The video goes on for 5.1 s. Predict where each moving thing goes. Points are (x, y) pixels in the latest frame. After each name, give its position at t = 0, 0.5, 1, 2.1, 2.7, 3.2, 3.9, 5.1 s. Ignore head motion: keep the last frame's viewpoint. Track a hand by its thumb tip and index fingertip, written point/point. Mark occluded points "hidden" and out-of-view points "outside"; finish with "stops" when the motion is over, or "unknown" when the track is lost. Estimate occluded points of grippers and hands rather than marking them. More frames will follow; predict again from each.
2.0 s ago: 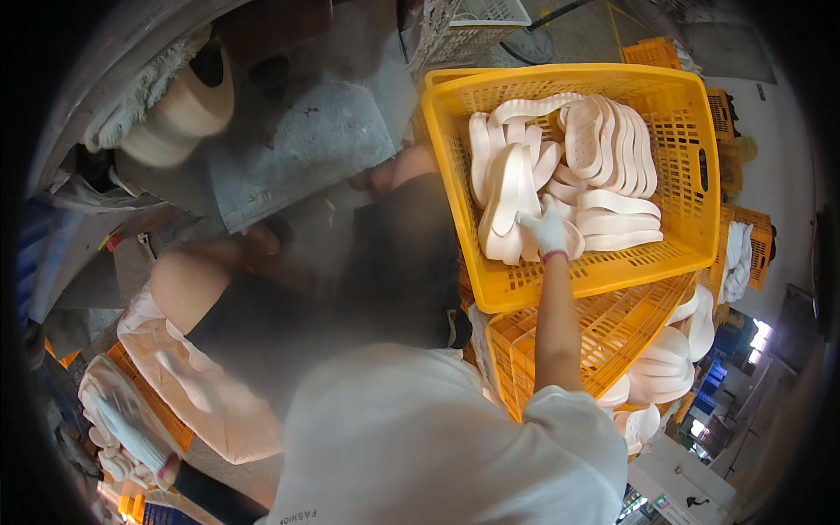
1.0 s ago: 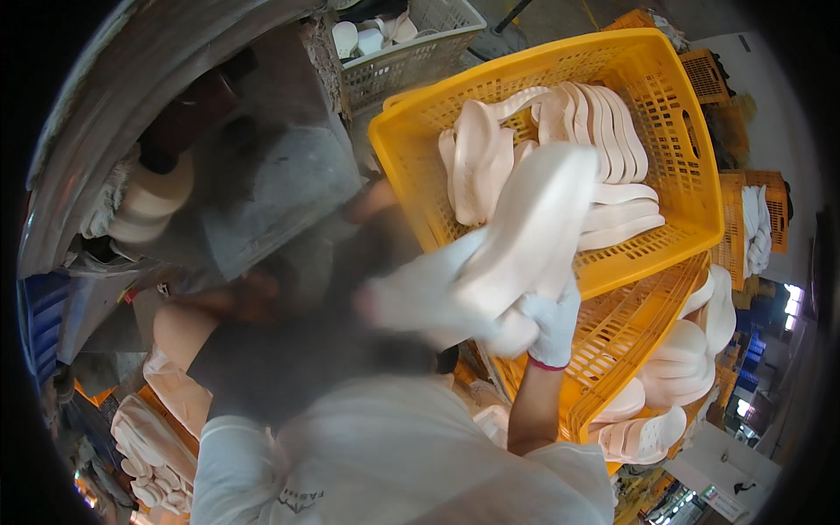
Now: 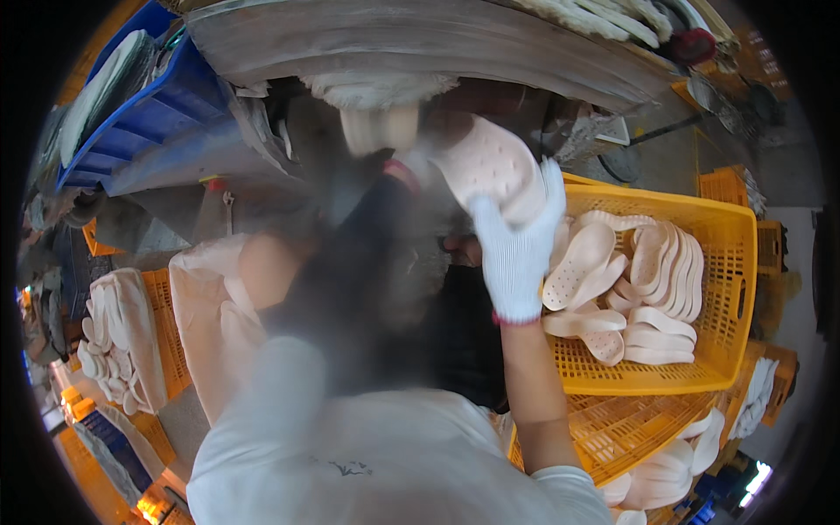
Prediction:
pale pink shoe sole: (488, 168) (439, 215) (458, 151) (425, 169) (431, 202) (437, 149) (420, 181) (425, 164)
left hand: (455, 154)/(459, 139) (441, 177)/(443, 165) (436, 177)/(439, 164) (404, 151)/(436, 152) (408, 152)/(463, 156) (433, 155)/(424, 149) (402, 134)/(418, 136) (381, 148)/(420, 151)
right hand: (475, 211)/(542, 173) (450, 136)/(489, 127) (496, 152)/(504, 131) (413, 193)/(421, 181) (415, 278)/(433, 234) (412, 182)/(426, 172) (380, 222)/(410, 177) (380, 181)/(398, 169)

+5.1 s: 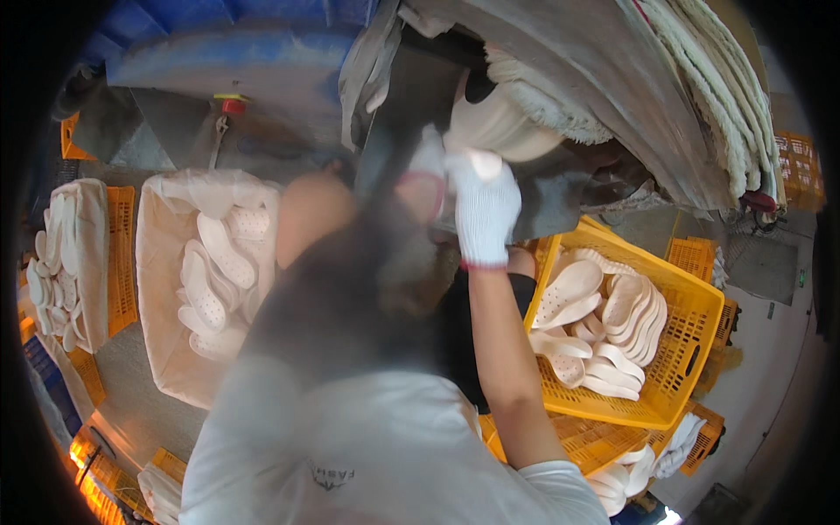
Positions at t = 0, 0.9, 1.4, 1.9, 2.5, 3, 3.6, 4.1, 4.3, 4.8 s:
pale pink shoe sole: (482, 165) (481, 244) (473, 216) (338, 200) hidden hidden hidden hidden hidden hidden
pale pink shoe sole: (568, 290) (568, 290) (568, 290) (568, 290) (590, 298) (554, 285) (475, 225) (550, 178) (516, 179) (507, 253)
left hand: (432, 130)/(469, 147) (441, 148)/(484, 165) (415, 100)/(453, 104) (421, 181)/(439, 158) (223, 288)/(221, 236) (512, 188)/(522, 180) (496, 180)/(485, 167) (516, 165)/(510, 164) (460, 179)/(469, 166) (420, 220)/(433, 245)
right hand: (447, 170)/(463, 164) (459, 320)/(492, 267) (491, 242)/(488, 210) (407, 316)/(444, 251) (578, 289)/(587, 285) (553, 349)/(605, 310) (527, 147)/(540, 152) (554, 216)/(589, 192) (578, 181)/(576, 166) (546, 253)/(571, 201)

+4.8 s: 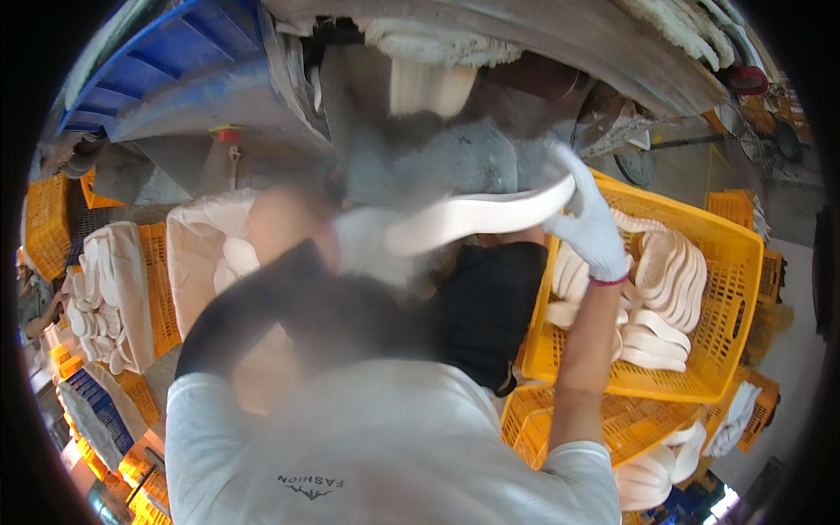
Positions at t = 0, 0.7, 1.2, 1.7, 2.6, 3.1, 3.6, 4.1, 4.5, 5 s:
pale pink shoe sole: (483, 214) (446, 148) (453, 193) (474, 131) (437, 133) (433, 146) (444, 157) (458, 221) (458, 195) (221, 281)
left hand: (403, 200)/(421, 222) (402, 108)/(452, 122) (421, 137)/(474, 157) (471, 132)/(474, 129) (409, 104)/(444, 114) (389, 116)/(440, 121) (412, 124)/(458, 131) (397, 142)/(457, 157) (385, 97)/(430, 93) (279, 242)/(304, 249)
right hand: (529, 207)/(546, 146) (436, 180)/(443, 167) (442, 283)/(458, 244) (448, 179)/(464, 165) (403, 144)/(430, 127) (412, 175)/(431, 153) (403, 194)/(439, 150) (461, 334)/(487, 286) (463, 271)/(472, 229) (545, 313)/(569, 307)

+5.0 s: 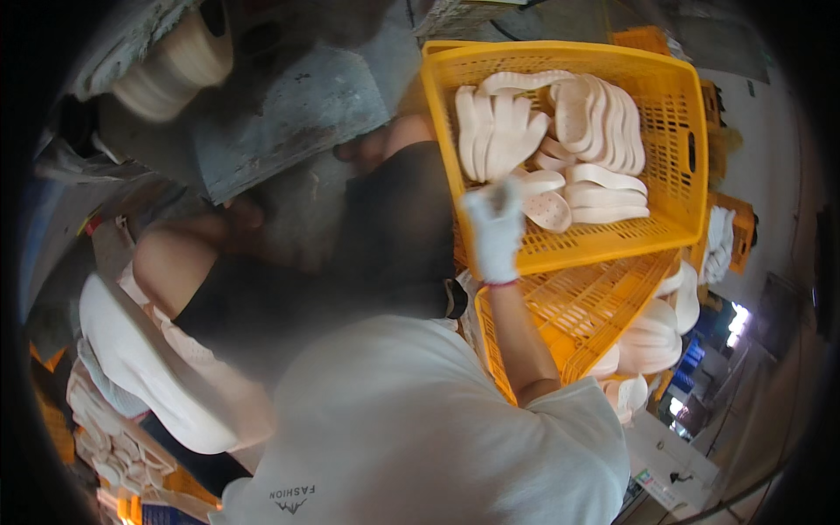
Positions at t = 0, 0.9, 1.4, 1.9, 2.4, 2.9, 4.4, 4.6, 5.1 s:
pale pink shoe sole: (151, 367) hidden hidden hidden hidden hidden (167, 321) stops
pale pink shoe sole: (538, 182) (419, 152) (304, 70) (357, 51) (316, 92) (379, 92) (335, 53) (372, 125) (311, 96)
left hand: (169, 299)/(192, 289) (306, 93)/(325, 68) (272, 85)/(258, 81) (308, 38)/(317, 42) (304, 167)/(292, 138) (245, 77)/(290, 58) (255, 64)/(271, 61) (290, 56)/(300, 52) (248, 85)/(273, 78)
right hand: (467, 212)/(492, 194) (468, 228)/(520, 155) (295, 37)/(337, 11) (311, 92)/(369, 22) (320, 30)/(335, 8) (357, 158)/(363, 106) (259, 135)/(269, 113) (233, 81)/(250, 51) (243, 187)/(241, 126)

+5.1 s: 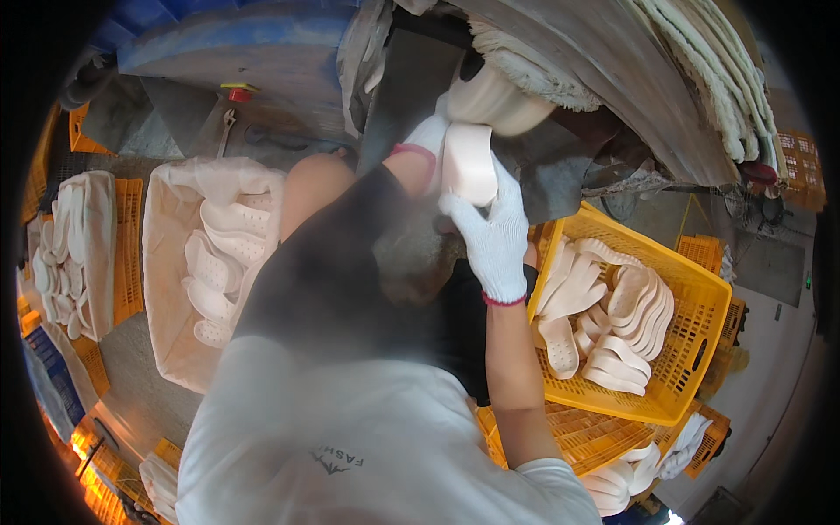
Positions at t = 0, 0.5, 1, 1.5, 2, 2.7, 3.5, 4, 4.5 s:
pale pink shoe sole: (469, 164) (469, 216) (453, 218) (480, 231) (479, 206) (479, 199) hidden hidden hidden
pale pink shoe sole: (558, 344) (558, 344) (558, 344) (558, 344) (558, 344) (558, 344) (562, 341) (535, 319) (545, 192)
left hand: (466, 126)/(479, 136) (437, 118)/(466, 126) (436, 146)/(481, 187) (449, 154)/(494, 174) (436, 89)/(474, 102) (471, 121)/(468, 101) (138, 236)/(141, 225) (467, 249)/(475, 216) (517, 137)/(512, 121)
right hand: (451, 196)/(476, 158) (454, 148)/(462, 139) (443, 307)/(452, 266) (447, 309)/(480, 276) (469, 273)/(496, 225) (470, 257)/(476, 216) (570, 340)/(584, 335) (623, 368)/(638, 339) (534, 238)/(592, 216)

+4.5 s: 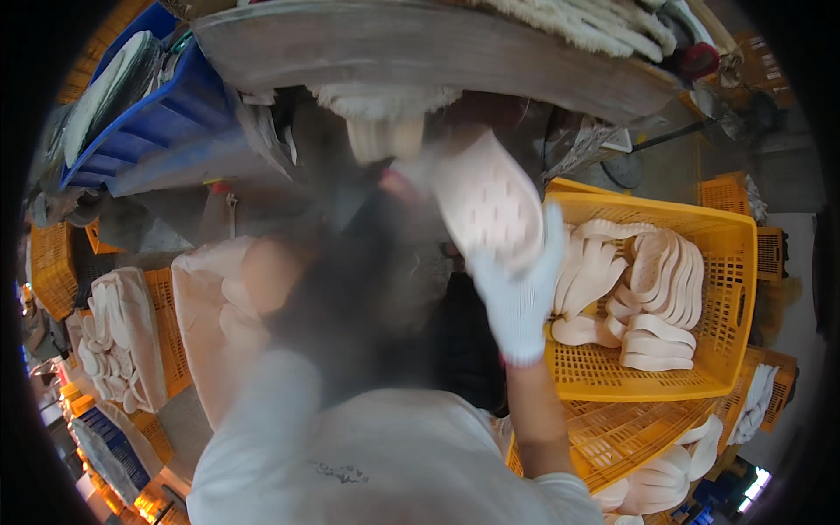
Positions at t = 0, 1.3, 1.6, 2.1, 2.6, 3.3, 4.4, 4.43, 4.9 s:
pale pink shoe sole: (488, 203) (422, 179) (453, 227) (418, 159) (445, 248) (445, 258) (438, 237) (434, 253) (415, 191)
left hand: (456, 155)/(451, 140) (390, 221)/(391, 202) (384, 228)/(401, 242) (399, 147)/(440, 151) (384, 200)/(452, 212) (381, 200)/(444, 209) (452, 156)/(455, 156) (451, 156)/(454, 156) (404, 142)/(416, 145)
right hand: (472, 260)/(543, 211) (482, 144)/(494, 135) (492, 209)/(517, 148) (401, 180)/(412, 168) (440, 355)/(457, 321) (440, 357)/(456, 330) (395, 165)/(411, 152) (393, 169)/(409, 153) (383, 227)/(414, 185)

